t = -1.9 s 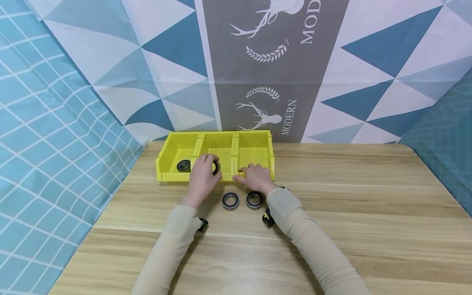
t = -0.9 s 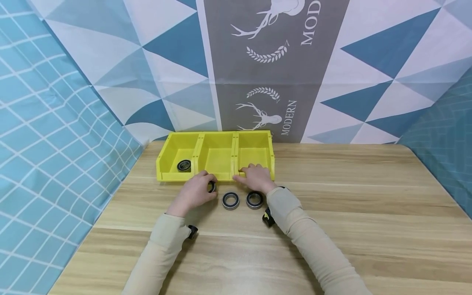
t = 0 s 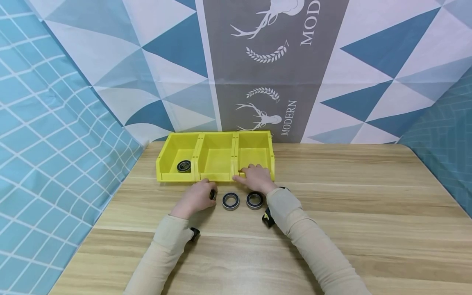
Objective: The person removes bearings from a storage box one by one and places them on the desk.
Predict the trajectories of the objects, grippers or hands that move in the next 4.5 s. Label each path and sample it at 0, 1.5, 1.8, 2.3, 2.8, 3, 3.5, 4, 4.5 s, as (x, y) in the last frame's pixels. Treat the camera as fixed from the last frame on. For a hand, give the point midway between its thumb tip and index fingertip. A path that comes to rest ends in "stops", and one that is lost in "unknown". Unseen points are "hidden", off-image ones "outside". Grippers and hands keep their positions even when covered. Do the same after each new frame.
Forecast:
left hand: (211, 199) (210, 191) (193, 176) (182, 162) (184, 163) (184, 163) (183, 164) (183, 163) (181, 160)

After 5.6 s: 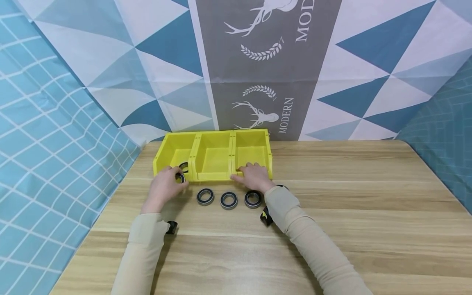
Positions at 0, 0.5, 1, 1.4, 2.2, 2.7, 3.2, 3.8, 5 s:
black and silver ring bearing: (179, 178) (182, 186) (186, 190) (186, 191) (188, 192) (188, 192) (188, 192) (184, 196) (184, 196)
left hand: (179, 179) (183, 193) (185, 197) (185, 199) (186, 198) (186, 198) (186, 198) (179, 174) (184, 166)

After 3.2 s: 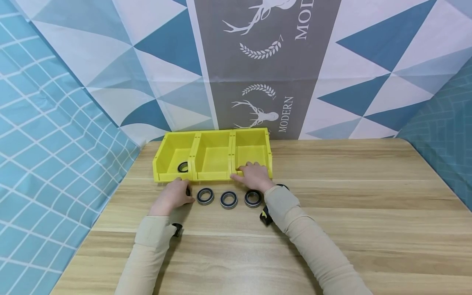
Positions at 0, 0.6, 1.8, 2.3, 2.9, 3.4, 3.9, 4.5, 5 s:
black and silver ring bearing: (183, 167) (183, 167) hidden (187, 162) (186, 161) (185, 159) (181, 160) (178, 166) (185, 182)
left hand: (186, 198) (178, 174) (184, 165) (182, 166) (182, 164) (179, 162) (176, 160) (174, 165) (183, 182)

